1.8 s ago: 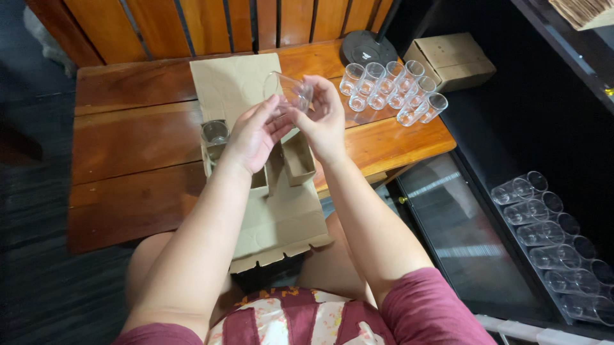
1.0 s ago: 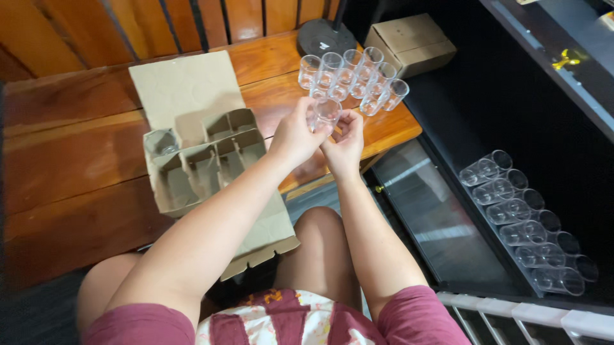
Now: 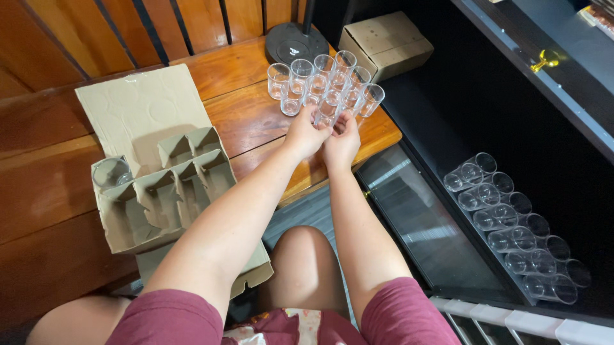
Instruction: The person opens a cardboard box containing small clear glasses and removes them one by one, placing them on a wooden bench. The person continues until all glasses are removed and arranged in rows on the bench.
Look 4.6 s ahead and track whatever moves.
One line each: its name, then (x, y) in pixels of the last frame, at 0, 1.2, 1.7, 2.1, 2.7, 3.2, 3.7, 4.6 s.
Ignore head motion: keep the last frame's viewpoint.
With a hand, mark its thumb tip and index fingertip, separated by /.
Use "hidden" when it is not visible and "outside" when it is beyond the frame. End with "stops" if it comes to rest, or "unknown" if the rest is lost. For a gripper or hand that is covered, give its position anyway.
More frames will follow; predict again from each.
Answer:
left hand: (328, 128)/(316, 108) (330, 132)/(316, 113) (242, 161)/(243, 147) (73, 175)/(69, 168) (90, 188)/(80, 163) (96, 192)/(89, 167) (98, 196)/(93, 169) (103, 186)/(89, 154)
right hand: (317, 123)/(338, 112) (336, 127)/(341, 121) (343, 125)/(348, 123) (245, 122)/(243, 118) (137, 167)/(125, 151) (124, 179)/(118, 159) (120, 183)/(119, 161) (94, 187)/(105, 155)

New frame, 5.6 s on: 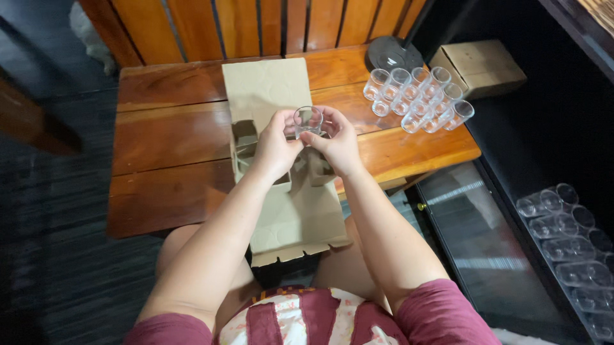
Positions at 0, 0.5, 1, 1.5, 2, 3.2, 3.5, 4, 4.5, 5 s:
small clear glass: (308, 122) (359, 124) (390, 124) (396, 116) stops
left hand: (309, 136)/(298, 115) (351, 139)/(351, 111) (382, 137)/(382, 116) (388, 130)/(385, 111) (389, 131)/(386, 111) (380, 203)/(385, 184) (315, 238)/(317, 208) (291, 289)/(281, 236) (267, 261)/(262, 256) (255, 177)/(253, 158)
right hand: (300, 135)/(314, 108) (353, 135)/(370, 113) (383, 132)/(404, 118) (384, 126)/(406, 114) (387, 124)/(407, 117) (378, 146)/(379, 139) (336, 223)/(339, 193) (325, 281)/(319, 232) (337, 246)/(338, 235) (319, 196)/(321, 156)

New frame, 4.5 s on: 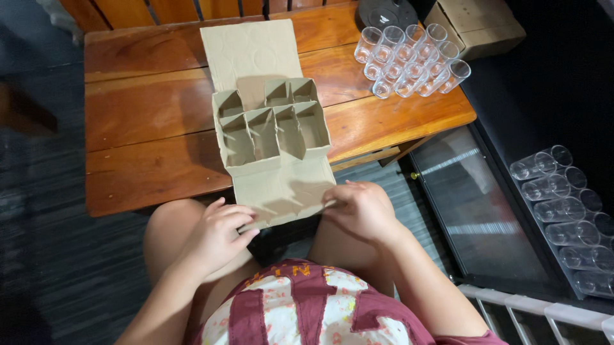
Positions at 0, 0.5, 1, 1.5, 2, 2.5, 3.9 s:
cardboard box with dividers: (271, 125) (268, 117) (268, 116) (267, 113) (267, 112) (267, 111) (270, 116)
left hand: (255, 232)/(250, 227) (237, 144)/(233, 125) (253, 135)/(234, 128) (250, 113)/(240, 128) (232, 132)/(214, 135) (231, 137)/(222, 128) (241, 129)/(213, 113)
right hand: (326, 214)/(327, 203) (306, 163)/(306, 120) (297, 144)/(299, 114) (291, 114)/(298, 118) (301, 133)/(309, 116) (303, 120)/(305, 111) (303, 117)/(316, 90)

